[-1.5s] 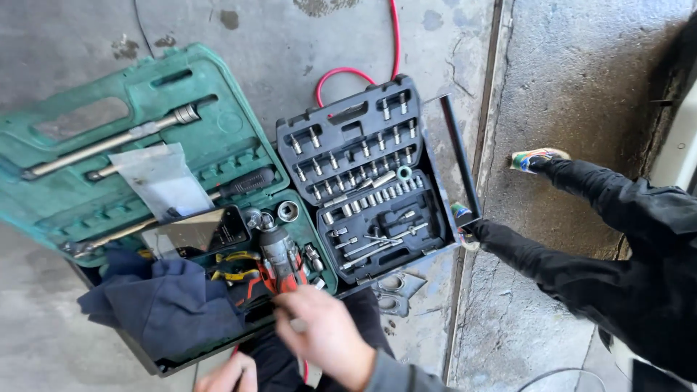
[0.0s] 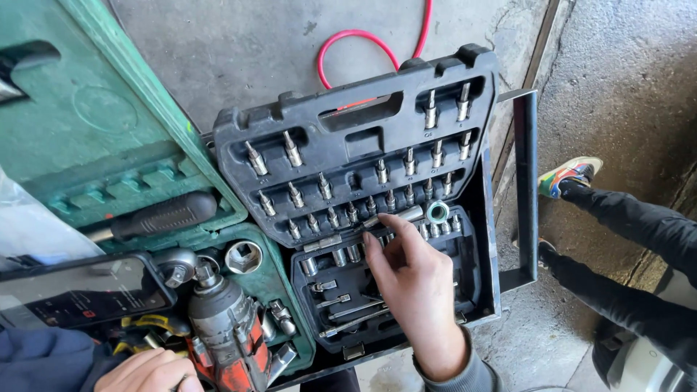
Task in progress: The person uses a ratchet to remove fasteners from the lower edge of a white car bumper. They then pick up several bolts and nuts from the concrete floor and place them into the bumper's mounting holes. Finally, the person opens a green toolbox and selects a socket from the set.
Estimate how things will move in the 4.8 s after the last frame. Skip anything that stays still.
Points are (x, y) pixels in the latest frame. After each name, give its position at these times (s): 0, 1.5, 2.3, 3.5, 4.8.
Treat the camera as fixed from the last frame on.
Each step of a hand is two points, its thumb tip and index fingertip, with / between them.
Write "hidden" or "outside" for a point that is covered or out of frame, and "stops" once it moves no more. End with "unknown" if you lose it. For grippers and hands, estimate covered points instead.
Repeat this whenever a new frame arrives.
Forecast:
small chrome bit socket: (371, 221) (405, 310) (466, 357) outside hidden
ratchet with yellow-handled extension driver: hidden hidden hidden outside (360, 347)
left hand: (176, 366)/(187, 378) (198, 359)/(206, 368) (193, 363)/(198, 365) outside (292, 391)/outside
right hand: (367, 239)/(379, 222) (406, 323)/(411, 309) (480, 368)/(469, 350) outside (349, 336)/(344, 338)

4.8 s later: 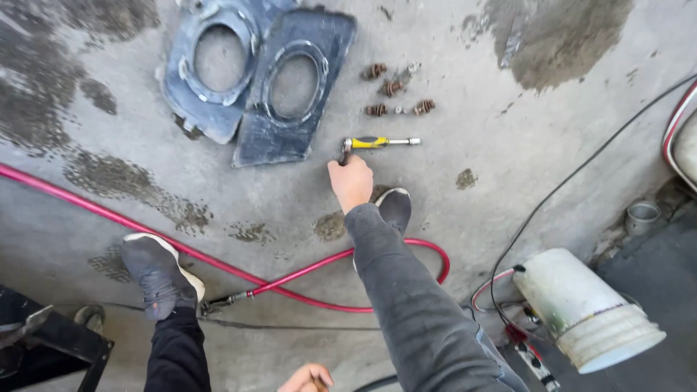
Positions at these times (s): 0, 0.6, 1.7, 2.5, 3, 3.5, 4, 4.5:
ratchet with yellow-handled extension driver: (368, 143) (268, 316) (204, 380) (211, 385) (192, 372) outside outside hidden
short chrome hex socket: (414, 142) hidden (248, 272) (351, 156) (357, 134) (338, 113) (95, 332) hidden
left hand: (314, 372)/(328, 380) (254, 323)/(275, 313) (234, 321)/(241, 373) (248, 331)/(244, 379) (232, 344)/(234, 391) (198, 374)/outside outside unknown
right hand: (334, 164)/(340, 172) (291, 355)/(299, 357) (236, 290)/(239, 309) (341, 153)/(336, 165) (353, 157)/(370, 167) (331, 116)/(351, 119) (312, 164)/(325, 188) unknown

